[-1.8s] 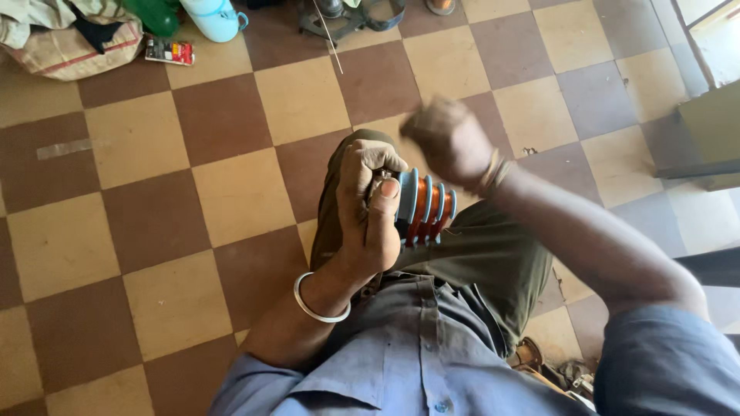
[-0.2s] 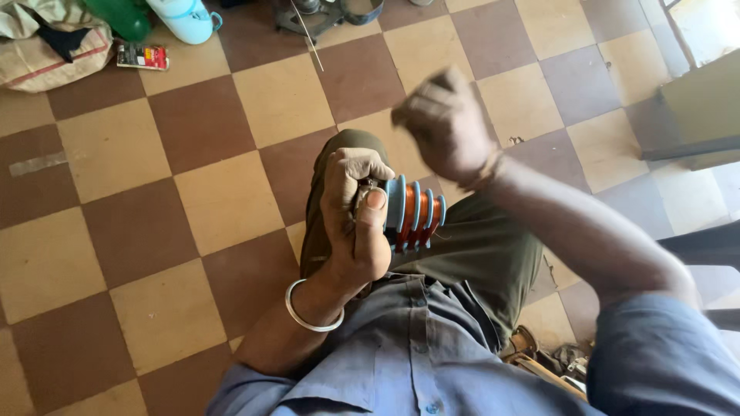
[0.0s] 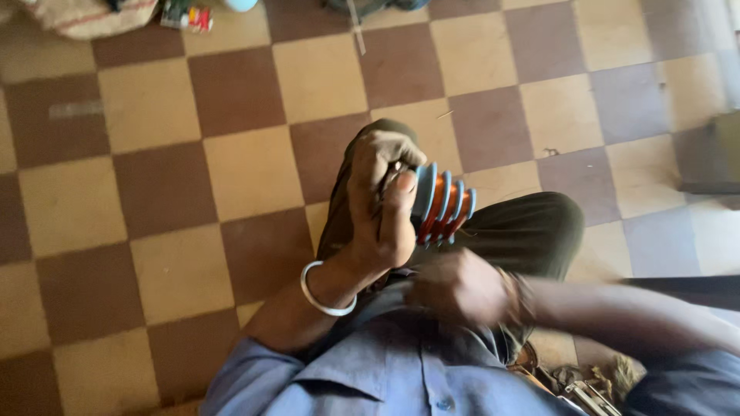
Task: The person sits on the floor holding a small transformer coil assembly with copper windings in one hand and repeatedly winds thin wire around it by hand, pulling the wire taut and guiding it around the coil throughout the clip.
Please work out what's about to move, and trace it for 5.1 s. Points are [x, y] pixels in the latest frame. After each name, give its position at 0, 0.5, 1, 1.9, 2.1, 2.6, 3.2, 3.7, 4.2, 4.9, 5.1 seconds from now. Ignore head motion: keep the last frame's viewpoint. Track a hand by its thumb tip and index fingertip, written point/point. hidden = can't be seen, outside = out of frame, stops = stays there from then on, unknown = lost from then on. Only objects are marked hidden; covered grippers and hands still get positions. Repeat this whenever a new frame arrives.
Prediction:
blue stepped coil former with copper windings: [438, 206] [442, 205] [441, 207] [468, 227] [454, 214] [458, 216] [445, 209] [448, 204] [447, 205] [478, 219] [456, 214]
thin copper wire strand: hidden hidden hidden hidden hidden hidden [420, 281] [422, 275] [421, 262] hidden hidden
left hand: [408, 176]/[414, 162] [410, 176]/[417, 165] [408, 176]/[414, 164] [443, 190]/[444, 179] [423, 180]/[427, 167] [428, 180]/[432, 172] [414, 172]/[419, 161] [419, 169]/[423, 161] [422, 171]/[424, 165] [454, 183]/[453, 174] [429, 180]/[433, 169]
right hand: [426, 290]/[416, 283] [430, 279]/[416, 271] [416, 280]/[408, 261] [446, 152]/[446, 143] [462, 280]/[455, 271] [486, 316]/[465, 288] [458, 328]/[444, 312] [445, 309]/[436, 296] [428, 300]/[418, 290] [508, 160]/[500, 155] [432, 250]/[420, 236]

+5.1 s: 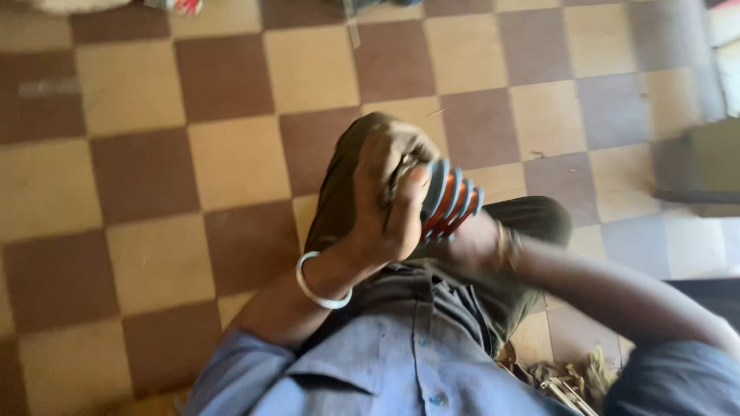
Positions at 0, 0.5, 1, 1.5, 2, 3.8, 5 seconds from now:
blue stepped coil former with copper windings: [446, 202] [447, 205] [451, 205] [453, 210] [451, 219] [442, 186] [431, 185]
left hand: [421, 168]/[425, 158] [419, 171]/[424, 160] [425, 170]/[428, 159] [428, 169]/[432, 160] [428, 184]/[432, 172] [413, 150]/[418, 136] [389, 159]/[408, 136]
right hand: [420, 241]/[410, 226] [415, 252]/[409, 241] [417, 239]/[406, 227] [428, 195]/[421, 184] [439, 118]/[436, 115] [442, 345]/[430, 328] [387, 221]/[382, 206]

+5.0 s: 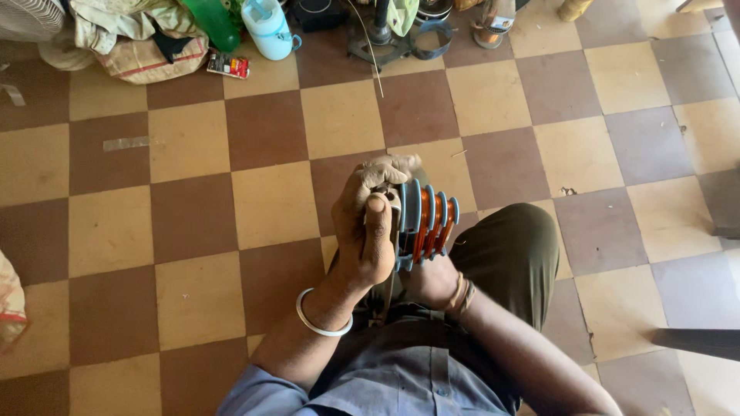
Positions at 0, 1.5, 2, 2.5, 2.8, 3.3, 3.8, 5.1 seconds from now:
blue stepped coil former with copper windings: [421, 223] [424, 246] [410, 242] [409, 247] [394, 236] [395, 235] [396, 236] [388, 237]
thin copper wire strand: hidden [414, 190] [409, 210] hidden hidden hidden hidden hidden
left hand: [375, 198]/[400, 176] [376, 221]/[388, 183] [359, 216]/[376, 181] [363, 223]/[383, 186] [346, 217]/[368, 182] [345, 216]/[369, 182] [348, 213]/[372, 181] [339, 218]/[363, 186]
right hand: [398, 261]/[392, 247] [408, 119]/[405, 123] [429, 148]/[424, 152] [455, 213]/[434, 200] [400, 299]/[389, 296] [396, 303]/[381, 296] [397, 217]/[385, 185] [442, 350]/[416, 332]

